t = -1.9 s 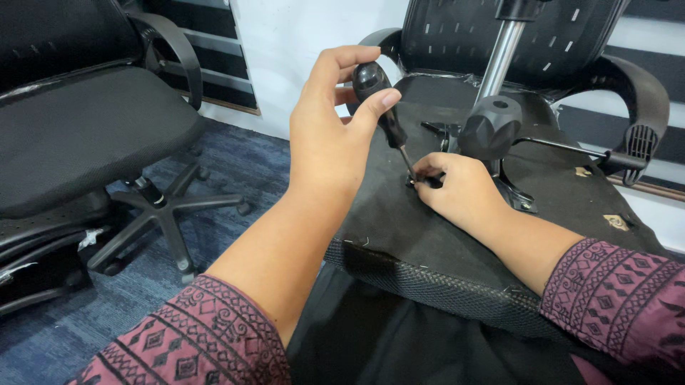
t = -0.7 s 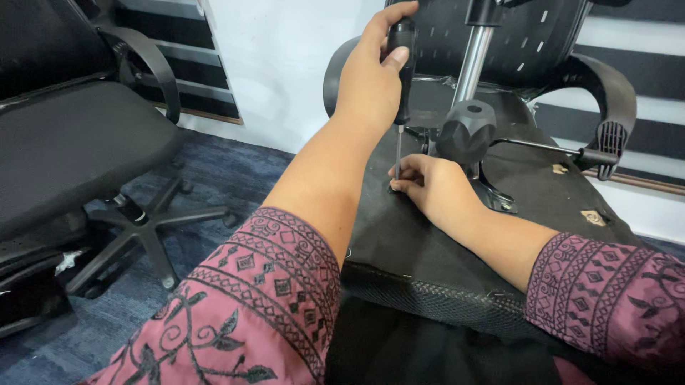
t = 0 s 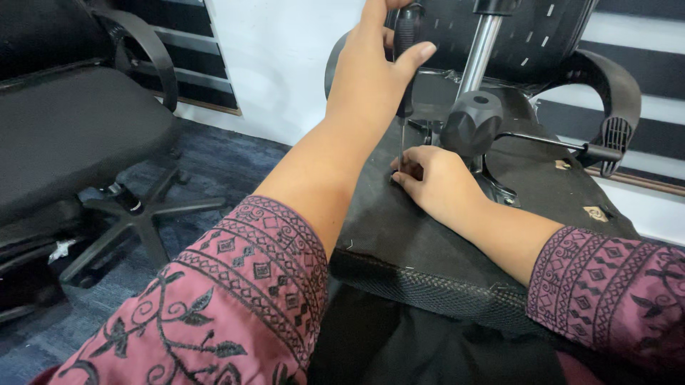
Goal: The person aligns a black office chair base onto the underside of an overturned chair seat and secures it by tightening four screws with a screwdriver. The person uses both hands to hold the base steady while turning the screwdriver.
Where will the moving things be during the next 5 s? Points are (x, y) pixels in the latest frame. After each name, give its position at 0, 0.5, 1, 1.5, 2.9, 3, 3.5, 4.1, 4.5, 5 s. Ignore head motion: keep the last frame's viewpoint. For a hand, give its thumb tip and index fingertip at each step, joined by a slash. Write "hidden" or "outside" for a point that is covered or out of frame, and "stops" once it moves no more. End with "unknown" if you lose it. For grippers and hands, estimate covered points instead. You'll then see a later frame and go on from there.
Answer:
black-handled screwdriver: (405, 91) (407, 94) (400, 92) (397, 90) (376, 75) (375, 74) (375, 74) (368, 83) (360, 89) (358, 83)
left hand: (424, 53)/(403, 4) (430, 51)/outside (408, 65)/(399, 25) (428, 70)/(391, 62) (401, 63)/(360, 49) (401, 64)/(362, 50) (400, 64)/(361, 43) (388, 69)/(353, 35) (376, 73)/(344, 45) (379, 72)/(345, 47)
right hand: (397, 179)/(400, 170) (397, 181)/(399, 173) (397, 175)/(397, 174) (395, 177)/(397, 165) (396, 183)/(402, 166) (396, 182)/(399, 166) (397, 180)/(400, 167) (395, 188)/(392, 178) (383, 175)/(388, 165) (390, 179)/(384, 175)

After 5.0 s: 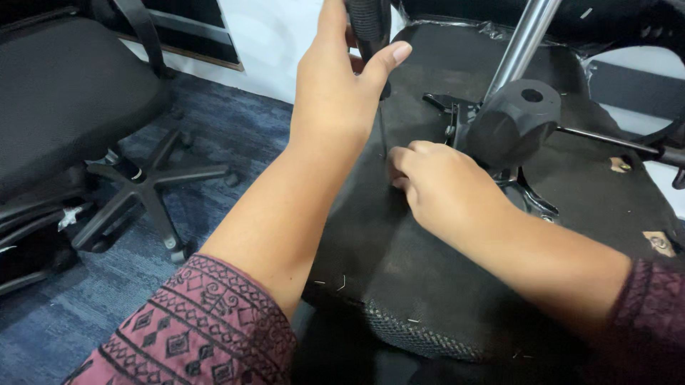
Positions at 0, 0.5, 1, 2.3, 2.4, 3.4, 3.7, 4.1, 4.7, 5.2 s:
black-handled screwdriver: (375, 62) (372, 63) (368, 65) (428, 69) (433, 69) (416, 67) (421, 72) (419, 73) (424, 73) (436, 68)
small metal screw: hidden (411, 193) (411, 193) (411, 193) (411, 193) (411, 193) (411, 193) (411, 193) (411, 193) (426, 181)
left hand: (403, 50)/(360, 14) (396, 55)/(355, 15) (386, 78)/(359, 42) (423, 112)/(409, 92) (426, 117)/(412, 97) (426, 88)/(408, 60) (431, 93)/(418, 66) (424, 96)/(413, 52) (432, 94)/(418, 51) (425, 186)/(423, 175)
right hand: (407, 181)/(400, 176) (408, 180)/(400, 162) (398, 121)/(409, 106) (448, 18)/(436, 24) (443, 21)/(435, 21) (429, 58)/(425, 28) (430, 53)/(423, 24) (439, 55)/(425, 25) (447, 50)/(437, 40) (460, 41)/(433, 42)

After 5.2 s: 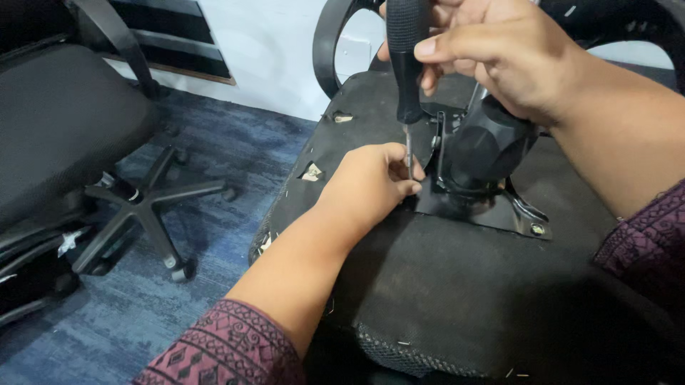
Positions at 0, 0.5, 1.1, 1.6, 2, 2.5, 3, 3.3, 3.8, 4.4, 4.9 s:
black-handled screwdriver: (407, 77) (414, 81) (420, 87) (423, 85) (406, 89) (407, 89) (408, 91) (411, 89) (418, 89) (413, 86) (410, 83)
left hand: (414, 193)/(411, 181) (407, 190)/(411, 170) (394, 191)/(401, 178) (397, 192)/(403, 178) (402, 188)/(406, 182) (396, 186)/(402, 184) (396, 184)/(400, 183) (400, 195)/(404, 183) (402, 202)/(404, 184) (401, 199)/(400, 186) (398, 191)/(395, 182)
right hand: (428, 49)/(401, 51) (423, 54)/(411, 22) (406, 46)/(405, 58) (411, 42)/(409, 53) (413, 65)/(391, 32) (413, 68)/(386, 37) (406, 65)/(379, 32) (402, 65)/(394, 41) (412, 66)/(411, 48) (425, 61)/(409, 31) (429, 47)/(399, 31)

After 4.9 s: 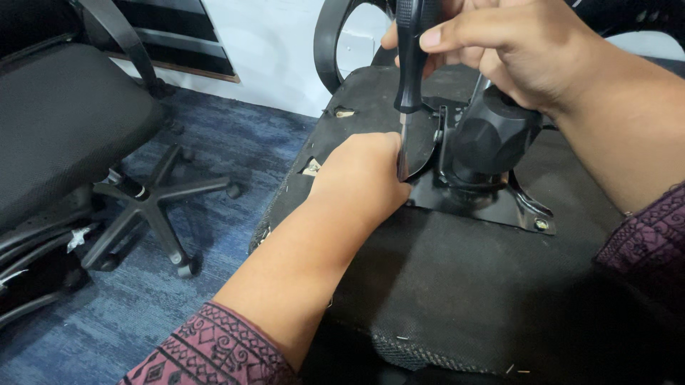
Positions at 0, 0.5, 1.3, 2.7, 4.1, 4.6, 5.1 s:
black-handled screwdriver: (411, 73) (412, 80) (411, 77) (406, 69) (381, 87) stops
left hand: (399, 186)/(396, 176) (404, 196)/(401, 180) (404, 196)/(396, 182) (419, 86)/(393, 77) (406, 113)/(380, 94) (400, 114)/(388, 84) (392, 100)/(382, 83)
right hand: (430, 35)/(399, 18) (436, 46)/(399, 8) (432, 41)/(403, 23) (405, 40)/(402, 40) (382, 101)/(366, 53) (389, 70)/(368, 60) (385, 73)/(368, 59)

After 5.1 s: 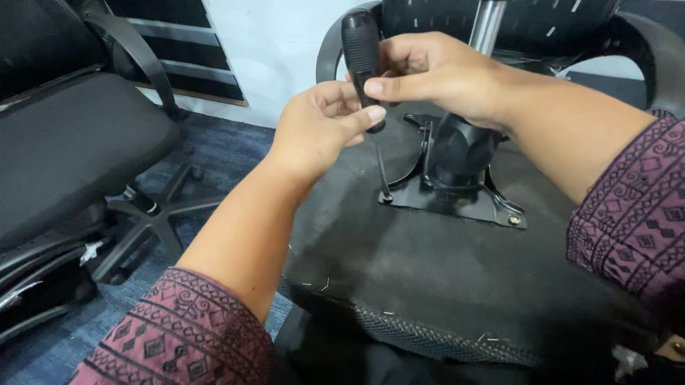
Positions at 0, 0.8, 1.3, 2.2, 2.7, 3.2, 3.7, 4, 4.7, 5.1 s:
black-handled screwdriver: (370, 101) (377, 96) (369, 100) (378, 113) (389, 98) (400, 78) (403, 82) (404, 86) stops
left hand: (379, 113)/(371, 100) (382, 109)/(366, 93) (385, 110)/(361, 99) (381, 116)/(358, 85) (379, 134)/(358, 70) (370, 184)/(382, 171) (375, 182)/(392, 170) (369, 186)/(392, 174) (366, 188)/(392, 174) (392, 166)/(386, 150)
right hand: (372, 90)/(358, 79) (373, 94)/(363, 76) (371, 103)/(375, 97) (380, 118)/(380, 106) (393, 114)/(384, 90) (401, 74)/(391, 53) (412, 72)/(392, 38) (409, 75)/(391, 38) (406, 76)/(397, 42) (402, 83)/(394, 51)

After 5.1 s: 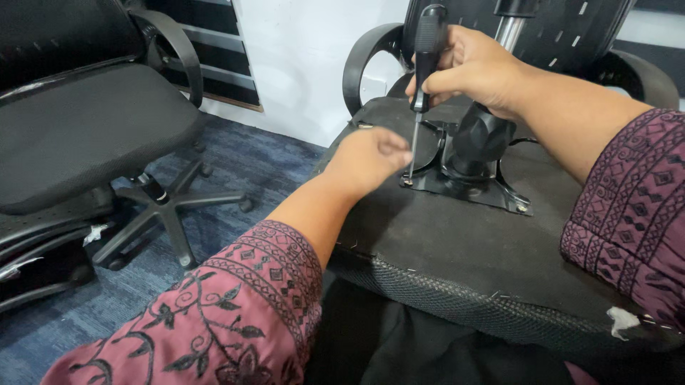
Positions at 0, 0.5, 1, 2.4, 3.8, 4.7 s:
black-handled screwdriver: (422, 91) (417, 91) (414, 91) (406, 93) (411, 91) (414, 90)
left hand: (408, 159)/(402, 147) (422, 108)/(405, 68) (416, 115)/(405, 71) (411, 84)/(399, 70) (421, 78)/(402, 74) (410, 107)/(406, 64)
right hand: (423, 86)/(417, 59) (410, 94)/(408, 67) (408, 97)/(402, 76) (413, 104)/(412, 83) (413, 105)/(404, 76) (410, 90)/(407, 74)

